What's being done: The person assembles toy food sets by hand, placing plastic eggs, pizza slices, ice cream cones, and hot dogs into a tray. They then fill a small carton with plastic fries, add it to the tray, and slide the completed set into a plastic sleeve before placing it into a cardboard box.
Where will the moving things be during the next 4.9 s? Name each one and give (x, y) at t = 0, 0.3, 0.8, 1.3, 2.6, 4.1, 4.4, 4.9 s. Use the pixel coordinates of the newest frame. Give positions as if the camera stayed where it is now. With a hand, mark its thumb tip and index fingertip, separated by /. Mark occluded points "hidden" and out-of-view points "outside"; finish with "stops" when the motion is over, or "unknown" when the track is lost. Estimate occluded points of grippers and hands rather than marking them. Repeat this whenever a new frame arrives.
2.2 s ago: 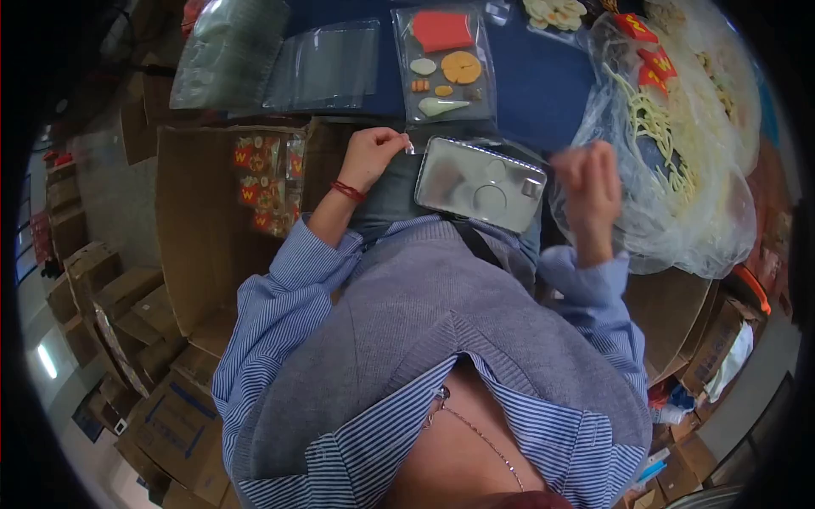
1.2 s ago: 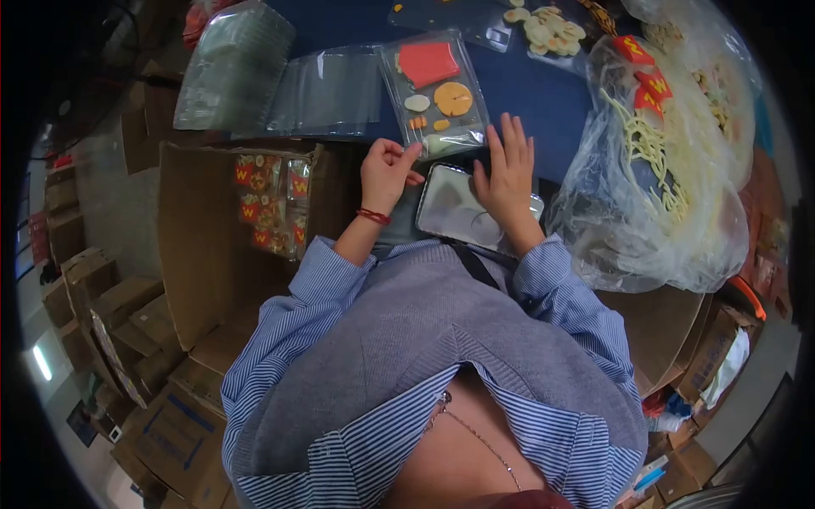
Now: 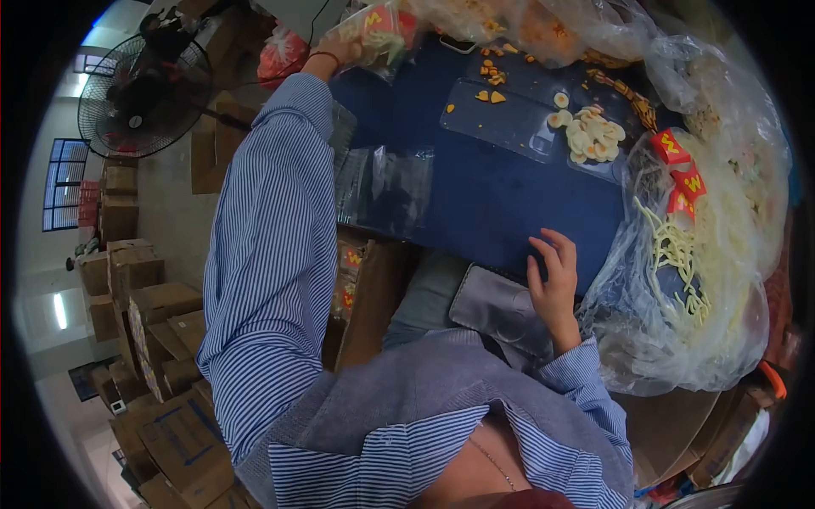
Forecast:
toy food set in clear sleeve: (379, 34) (378, 40) (378, 59) (356, 81) stops
clear molded plastic tray: hidden hidden hidden hidden (253, 143) (484, 213) stops
clear molded plastic tray: hidden hidden hidden hidden (258, 185) (584, 244) (576, 247) (576, 247)
left hand: (356, 45)/(341, 35) (372, 61)/(363, 50) (363, 57)/(366, 45) (397, 257)/(395, 242) (235, 181)/(232, 178) (467, 243)/(479, 242) (468, 243)/(478, 246) (546, 146)/(542, 146)
right hand: (535, 260)/(535, 241) (537, 270)/(538, 254) (495, 313)/(509, 278) (486, 314)/(490, 286) (274, 185)/(265, 155) (567, 286)/(571, 266) (587, 195)/(589, 183) (599, 163)/(607, 160)

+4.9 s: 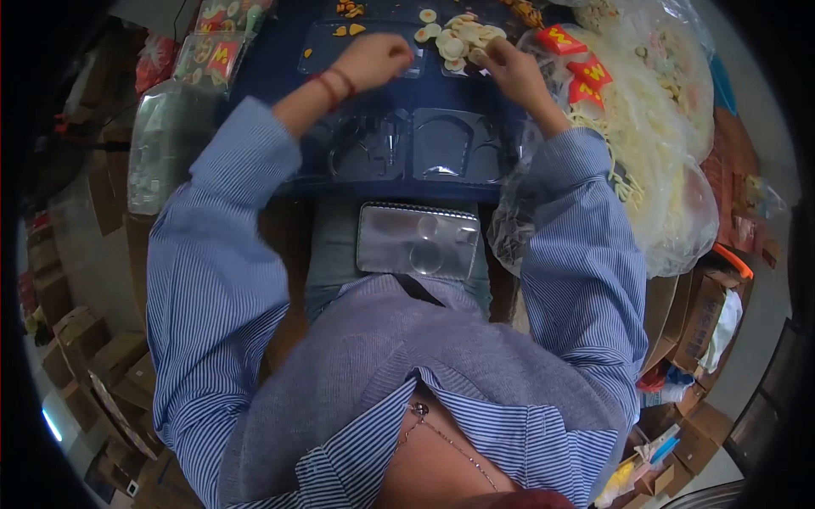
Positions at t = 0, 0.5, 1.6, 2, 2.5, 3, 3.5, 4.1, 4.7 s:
toy egg: (480, 56) (479, 131) stops
toy egg: (422, 34) (426, 34) (343, 122) stops
toy hot dog: hidden hidden hidden hidden hidden (550, 88) (499, 136) (505, 153) (497, 149)
toy hot dog: hidden hidden hidden hidden hidden hidden (434, 36) (364, 130) (371, 136)
left hand: (411, 57)/(408, 60) (438, 40)/(431, 35) (343, 122)/(340, 118) (363, 79)/(359, 66) outside (491, 7)/(490, 4) (406, 36)/(419, 37) (369, 130)/(360, 128) (372, 137)/(369, 136)
right hand: (478, 64)/(487, 59) (486, 131)/(487, 126) (455, 53)/(451, 42) outside outside (562, 87)/(551, 82) (504, 135)/(506, 130) (508, 153)/(510, 147) (511, 144)/(513, 143)

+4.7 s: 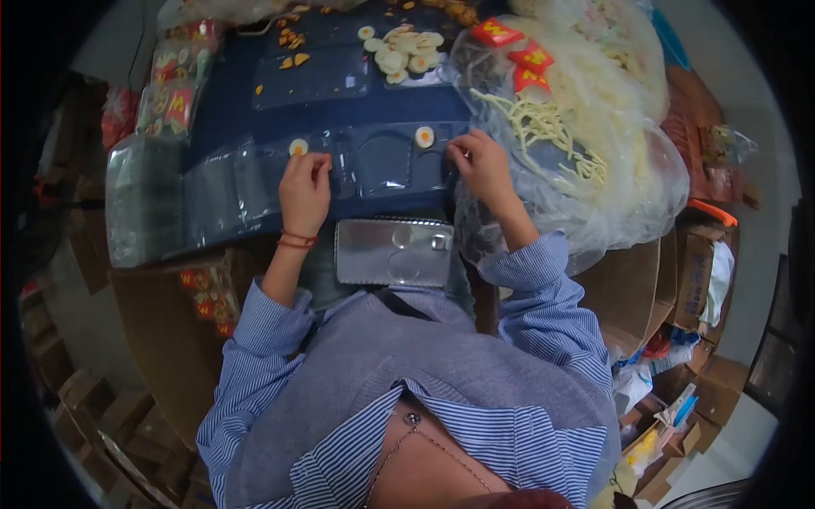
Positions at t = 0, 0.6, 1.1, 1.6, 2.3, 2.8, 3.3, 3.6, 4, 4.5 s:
green toy ice cream cone: hidden hidden hidden hidden hidden (476, 136) (458, 153) stops
pink toy ice cream cone: hidden hidden hidden hidden hidden (487, 128) (373, 176) (331, 142) (328, 139) (333, 144)
left hand: (326, 162)/(324, 161) (324, 163)/(323, 158) (324, 165)/(323, 161) (326, 163)/(326, 157) (435, 170)/(458, 146) (445, 170)/(462, 150) (348, 188)/(349, 179) (330, 179)/(324, 161) (331, 149)/(323, 122) (330, 182)/(328, 179)
right hand: (461, 143)/(463, 142) (546, 23)/(545, 21) (560, 21)/(557, 17) (582, 43)/(585, 37) (578, 19)/(579, 21) (479, 135)/(475, 116) (382, 185)/(360, 136) (380, 156)/(364, 119) (398, 200)/(394, 159) (384, 210)/(378, 171)

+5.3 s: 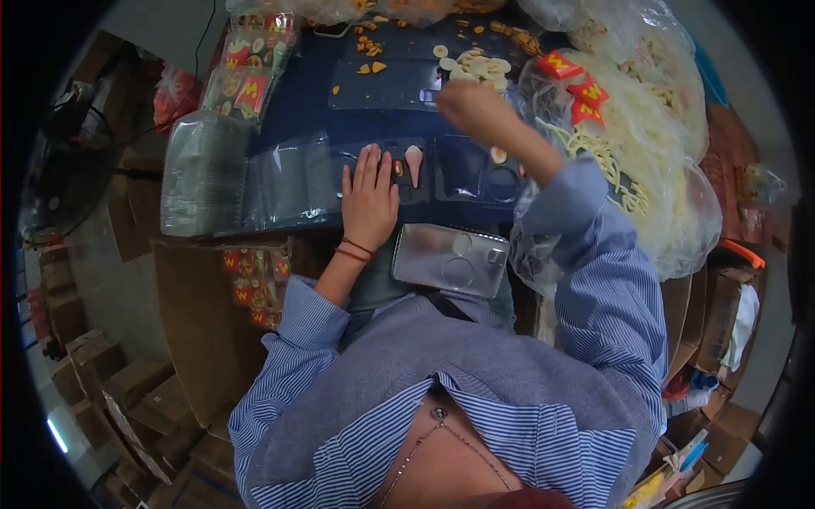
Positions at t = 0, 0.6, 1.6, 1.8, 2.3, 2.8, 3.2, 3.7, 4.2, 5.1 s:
small orange toy burger: hidden hidden (359, 59) (337, 67) (383, 146) (396, 146) stops
small orange toy burger: hidden hidden hidden hidden hidden (489, 143) (501, 193) (492, 208) (517, 150) hidden
left hand: (393, 188)/(386, 155) (357, 46)/(356, 39) (344, 54)/(349, 53) (325, 62)/(330, 62) (374, 149)/(374, 137) (390, 150)/(395, 140) (488, 213)/(488, 198) (489, 216)/(486, 205) (488, 211)/(499, 181) (350, 69)/(352, 65)
right hand: (442, 108)/(444, 102) (374, 42)/(373, 41) (354, 57)/(357, 48) (352, 42)/(353, 37) (374, 34)/(371, 28) (486, 157)/(482, 141) (511, 194)/(506, 190) (501, 210)/(499, 196) (520, 156)/(519, 146) (376, 67)/(380, 63)

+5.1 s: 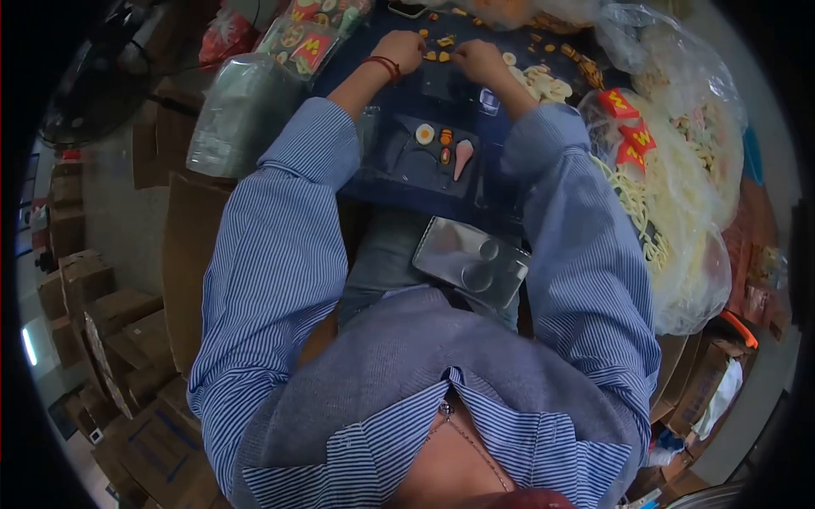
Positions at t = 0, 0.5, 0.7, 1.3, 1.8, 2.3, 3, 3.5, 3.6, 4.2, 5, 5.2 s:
toy pizza slice: (444, 56) (467, 60) (479, 61) (479, 165) (444, 180) (417, 181) stops
toy pizza slice: (430, 56) (430, 56) (430, 56) (430, 56) (413, 171) stops
toy pizza slice: hidden hidden hidden hidden hidden hidden (447, 46) (426, 170) (428, 174) stops
left hand: (418, 52)/(421, 48) (447, 44)/(439, 40) (447, 48)/(444, 40) (436, 48)/(438, 46) (415, 166)/(424, 163) (401, 188)/(404, 178) (400, 189)/(418, 175) (394, 194)/(420, 179) (392, 195)/(420, 183) (398, 199)/(421, 175) (400, 82)/(407, 78) (411, 83)/(413, 81)
right hand: (446, 57)/(449, 54) (468, 63)/(469, 56) (482, 60)/(479, 55) (483, 167)/(476, 155) (450, 178)/(447, 166) (424, 175)/(425, 169) (449, 49)/(455, 44) (433, 166)/(435, 164) (435, 169)/(436, 167) (429, 66)/(431, 60) (539, 101)/(537, 88) (498, 84)/(498, 83)

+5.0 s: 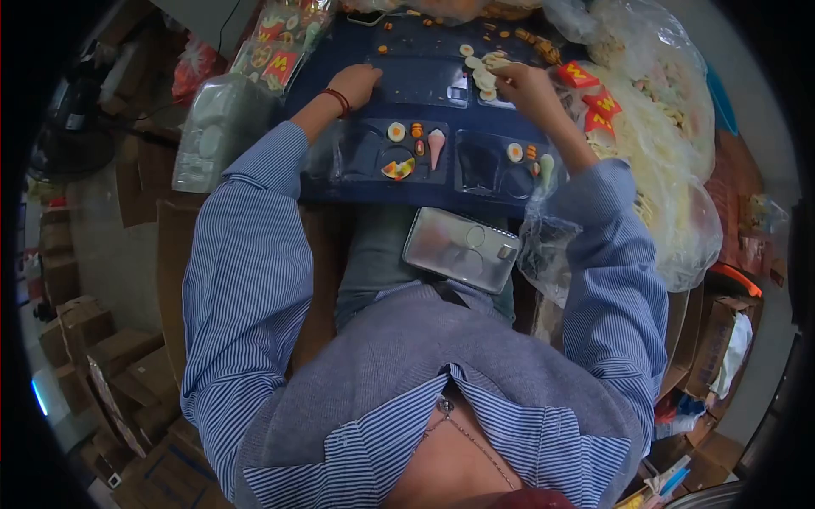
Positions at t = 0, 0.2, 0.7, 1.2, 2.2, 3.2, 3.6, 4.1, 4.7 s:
left hand: (366, 86)/(372, 81) (376, 85)/(378, 83) (396, 96)/(396, 94) (398, 101)/(394, 102) (400, 89)/(398, 88) (482, 143)/(472, 136) outside/(359, 5) outside outside
right hand: (497, 81)/(493, 70) (458, 74)/(458, 73) (443, 91)/(440, 91) (459, 76)/(460, 75) (551, 180)/(542, 169) (626, 313)/(627, 320) outside (359, 8)/(355, 5) (362, 30)/(355, 27)

